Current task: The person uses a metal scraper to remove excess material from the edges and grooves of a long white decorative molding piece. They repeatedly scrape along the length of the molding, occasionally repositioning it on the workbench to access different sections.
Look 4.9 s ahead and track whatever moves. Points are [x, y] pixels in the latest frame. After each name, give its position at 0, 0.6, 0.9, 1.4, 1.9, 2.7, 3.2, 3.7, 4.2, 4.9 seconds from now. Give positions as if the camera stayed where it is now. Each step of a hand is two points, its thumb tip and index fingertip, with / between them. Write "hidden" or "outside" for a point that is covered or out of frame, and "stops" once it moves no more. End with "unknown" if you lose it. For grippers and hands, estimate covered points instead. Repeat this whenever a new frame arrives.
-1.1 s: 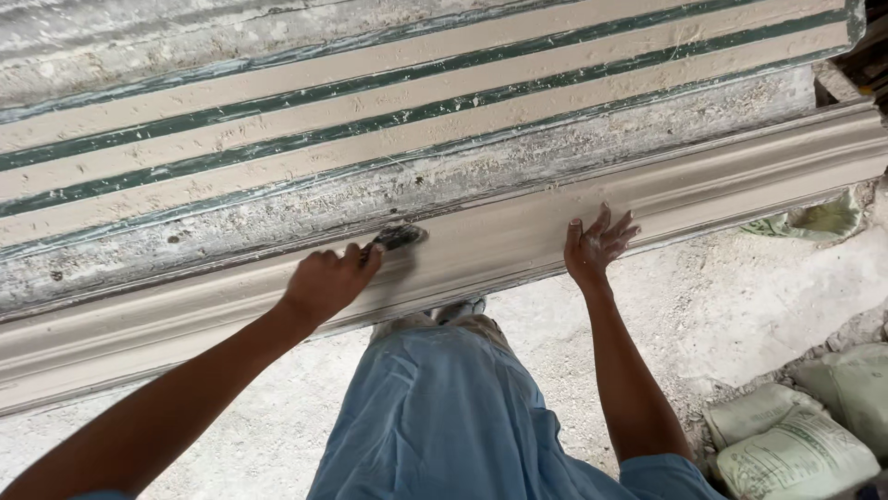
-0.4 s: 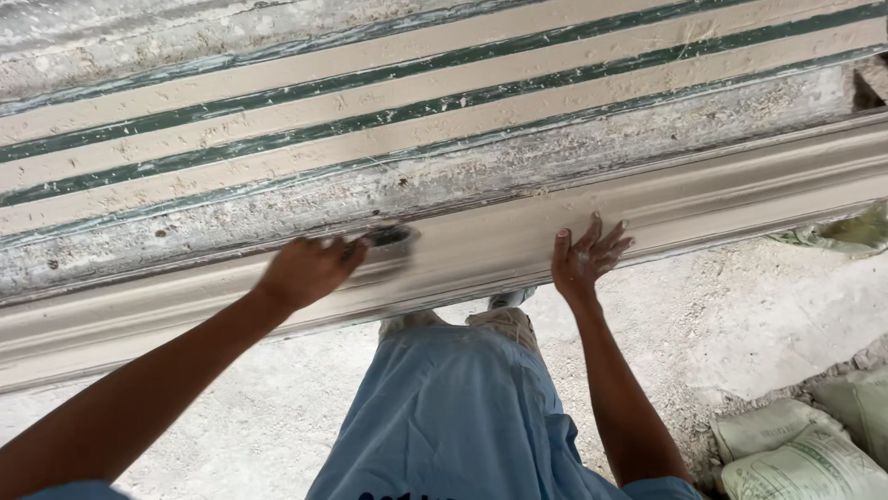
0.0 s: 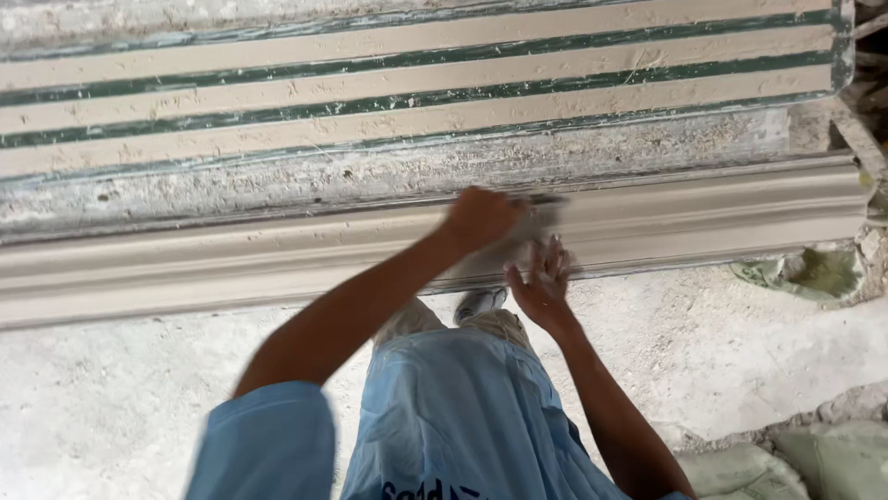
metal scraper: [538, 201] [511, 191] [404, 202] [505, 202] [573, 185] [625, 179] [408, 214] [521, 204] [663, 193] [576, 193]
left hand: [514, 215]/[523, 198] [488, 207]/[498, 181] [378, 209]/[392, 183] [487, 214]/[494, 188] [571, 201]/[566, 190] [608, 199]/[595, 181] [367, 231]/[392, 213] [491, 217]/[496, 205] [642, 203]/[644, 187] [561, 210]/[563, 185]
right hand: [504, 266]/[535, 235] [573, 223]/[627, 193] [575, 227]/[628, 195] [578, 228]/[631, 196] [572, 229]/[632, 197] [567, 241]/[607, 202] [627, 220]/[660, 196] [631, 222]/[666, 193] stops

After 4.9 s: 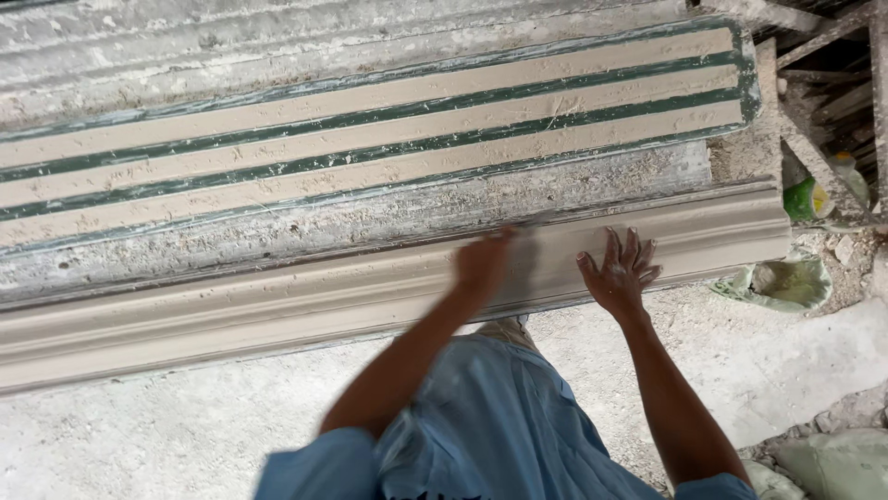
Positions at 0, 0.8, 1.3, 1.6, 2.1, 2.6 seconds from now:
metal scraper: [519, 229] [553, 216] [490, 240] [560, 238] [476, 246] [572, 229]
left hand: [506, 247]/[507, 223] [538, 232]/[529, 210] [460, 257]/[471, 240] [531, 254]/[539, 235] [451, 258]/[464, 239] [548, 241]/[546, 233]
right hand: [575, 252]/[609, 223] [578, 262]/[597, 234] [703, 228]/[719, 212] [635, 240]/[690, 205] [636, 240]/[691, 205] [635, 244]/[675, 211]

